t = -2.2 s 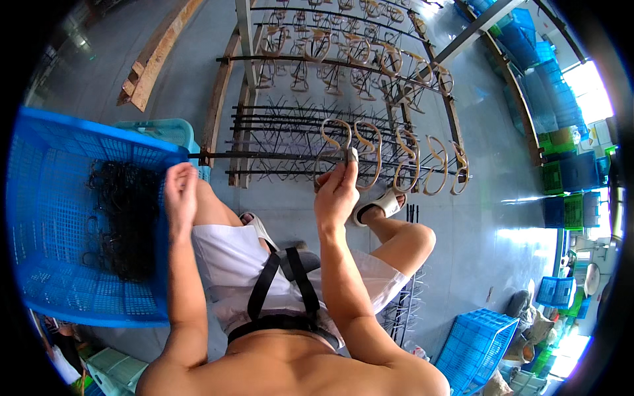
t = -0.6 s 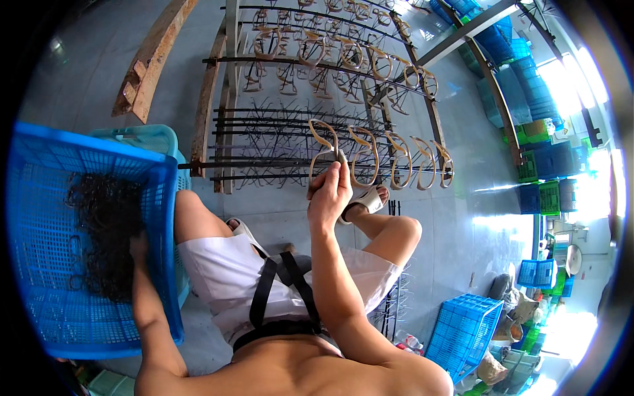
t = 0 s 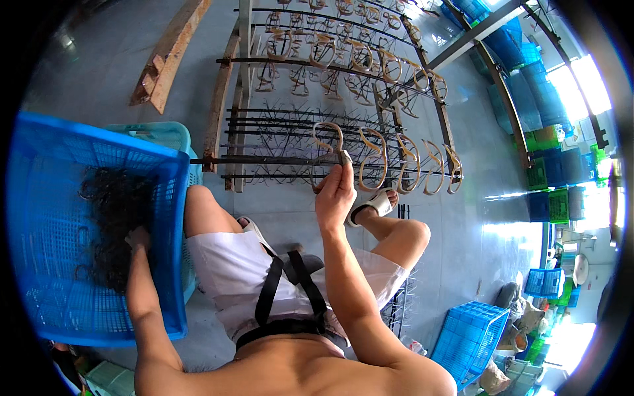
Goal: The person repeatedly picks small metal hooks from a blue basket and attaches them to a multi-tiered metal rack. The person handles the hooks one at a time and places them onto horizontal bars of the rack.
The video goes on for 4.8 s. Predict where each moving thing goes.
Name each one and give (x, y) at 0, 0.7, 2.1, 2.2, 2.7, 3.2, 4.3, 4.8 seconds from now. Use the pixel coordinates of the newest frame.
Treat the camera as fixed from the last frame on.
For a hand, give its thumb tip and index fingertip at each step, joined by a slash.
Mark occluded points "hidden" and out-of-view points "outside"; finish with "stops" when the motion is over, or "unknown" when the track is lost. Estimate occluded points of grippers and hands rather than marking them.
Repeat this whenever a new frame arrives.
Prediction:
tan eyeglass frame: hidden (127, 235) (297, 145) (295, 144) (284, 149) (286, 151) (274, 157) (277, 153)
tan eyeglass frame: hidden (125, 237) (172, 208) (173, 209) (179, 209) (179, 211) (198, 213) (199, 212)
tan eyeglass frame: hidden hidden (182, 247) (181, 247) (185, 248) (186, 250) (197, 251) (198, 252)
left hand: (149, 234)/(142, 227) (108, 233)/(120, 238) (149, 225)/(160, 238) (150, 225)/(161, 237) (158, 222)/(166, 236) (159, 224)/(168, 238) (163, 223)/(179, 240) (164, 224)/(181, 240)
right hand: (337, 166)/(339, 155) (245, 223)/(248, 206) (304, 153)/(302, 149) (303, 150)/(300, 148) (292, 157)/(287, 156) (292, 161)/(287, 162) (280, 169)/(285, 155) (286, 162)/(289, 153)

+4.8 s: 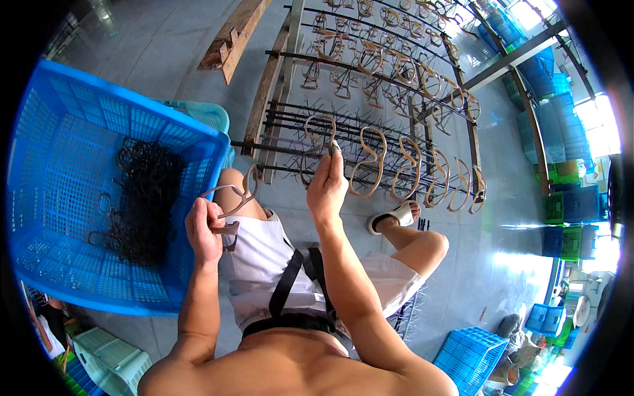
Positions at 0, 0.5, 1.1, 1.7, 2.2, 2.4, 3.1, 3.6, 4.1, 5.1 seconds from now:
tan eyeglass frame: (317, 149) (307, 166) stops
tan eyeglass frame: (234, 194) (261, 229) (456, 227) (469, 189) (469, 188) (469, 188) (470, 186) stops
tan eyeglass frame: (226, 233) (225, 261) (358, 265) (340, 260) (337, 224) (338, 232) (332, 229) (339, 231) (374, 230) (384, 239)
left hand: (197, 199)/(210, 218) (211, 210)/(225, 241) (368, 263)/(373, 243) (341, 230)/(348, 236) (340, 239)/(342, 238) (339, 244)/(333, 249) (316, 242)/(337, 218) (320, 227)/(327, 212) (357, 220)/(359, 212) (367, 224)/(371, 216)
right hand: (325, 159)/(329, 151) (315, 211)/(311, 213) (450, 231)/(440, 227) (471, 202)/(472, 193) (471, 202)/(471, 194) (470, 201)/(470, 193) (468, 199)/(469, 191) (460, 197)/(463, 190) (464, 196)/(464, 190) (468, 196)/(470, 191)

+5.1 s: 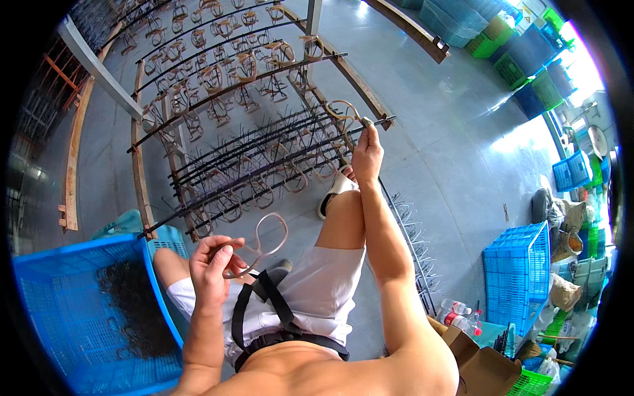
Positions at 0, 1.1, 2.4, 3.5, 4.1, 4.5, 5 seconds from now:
tan eyeglass frame: (257, 248) (282, 206) (320, 133) (311, 137) stops
tan eyeglass frame: hidden hidden hidden hidden hidden (125, 274) (206, 218)
left hand: (226, 248)/(227, 238) (263, 247)/(256, 228) (158, 298)/(159, 304) (153, 298)/(158, 305) (149, 299)/(154, 303) (139, 274)/(143, 271) (140, 267)/(143, 268)
right hand: (364, 131)/(365, 124) (286, 229)/(280, 220) (340, 143)/(332, 145) (330, 148)/(327, 142) (334, 144)/(333, 138) (212, 243)/(210, 223) (224, 225)/(222, 222)

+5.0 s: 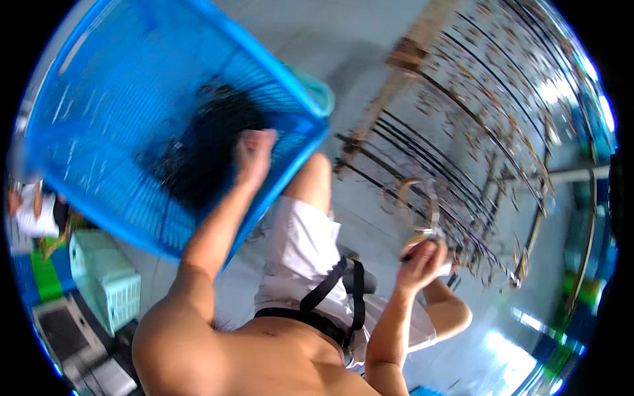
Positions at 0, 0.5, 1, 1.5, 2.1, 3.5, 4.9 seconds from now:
tan eyeglass frame: (419, 215) (503, 245) (488, 235) (487, 236) (491, 236) (488, 234) (496, 246)
bunch of tan eyeglass frames: hidden hidden (231, 143) (237, 139) (238, 141) (240, 137) (360, 228)
left hand: (273, 139)/(271, 141) (215, 139)/(201, 126) (229, 136)/(226, 122) (238, 140)/(235, 130) (240, 141)/(237, 131) (237, 137)/(233, 128) (342, 224)/(370, 207)
right hand: (432, 244)/(426, 235) (502, 266)/(501, 260) (487, 251)/(488, 244) (483, 253)/(485, 244) (487, 255)/(487, 246) (487, 251)/(488, 242) (424, 253)/(422, 246)

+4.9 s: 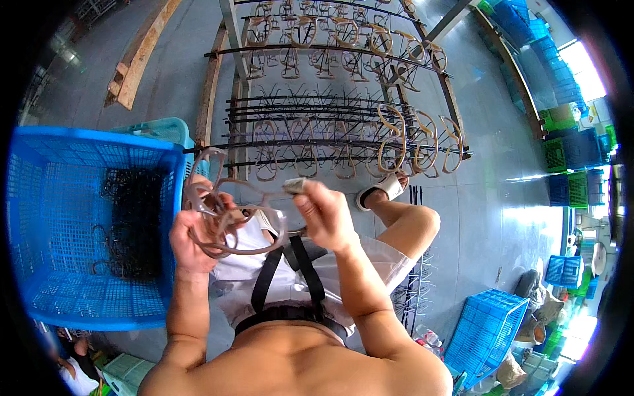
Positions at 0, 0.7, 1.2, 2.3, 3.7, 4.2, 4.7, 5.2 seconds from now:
tan eyeglass frame: (253, 198) (262, 210) (350, 134) (331, 132) (343, 132) (337, 132) (349, 136) (345, 134)
bunch of tan eyeglass frames: (218, 210) (233, 227) (236, 227) (241, 222) (240, 221) (247, 220) (246, 218) (252, 217)
left hand: (198, 216)/(217, 188) (211, 234)/(215, 216) (215, 233)/(208, 219) (219, 230)/(215, 214) (216, 233)/(213, 214) (223, 232)/(220, 212) (223, 230)/(220, 211) (229, 229)/(226, 212)
right hand: (299, 194)/(295, 189) (314, 194)/(304, 193) (360, 154)/(364, 147) (339, 151)/(339, 142) (353, 149)/(346, 148) (341, 148)/(342, 148) (360, 157)/(351, 162) (342, 156)/(347, 153)

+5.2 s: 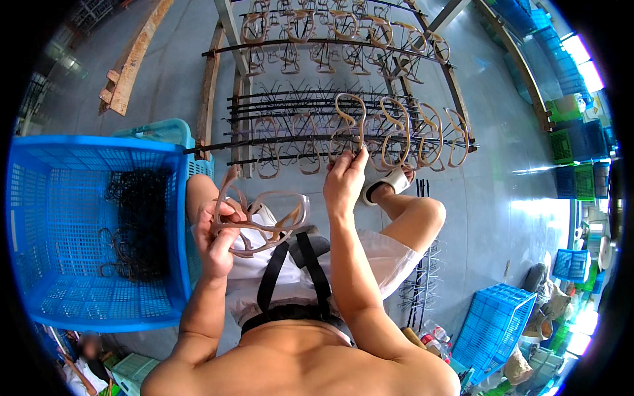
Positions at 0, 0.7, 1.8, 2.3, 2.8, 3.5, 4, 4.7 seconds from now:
tan eyeglass frame: hidden hidden (283, 243) (285, 204) (301, 147) (307, 131) (300, 130) (289, 133)
bunch of tan eyeglass frames: (256, 216) (255, 216) (257, 259) (263, 257) (268, 267) (231, 234) (238, 231) (244, 230)
left hand: (232, 229)/(229, 212) (230, 229)/(228, 212) (254, 262)/(264, 249) (250, 260)/(255, 236) (247, 263)/(259, 241) (182, 223)/(200, 245) (188, 219)/(205, 242) (195, 219)/(212, 240)
right hand: (346, 151)/(351, 148) (349, 146)/(344, 147) (315, 242)/(309, 231) (290, 241)/(275, 226) (322, 178)/(313, 166) (316, 152)/(320, 142) (308, 151)/(311, 140) (297, 151)/(300, 141)

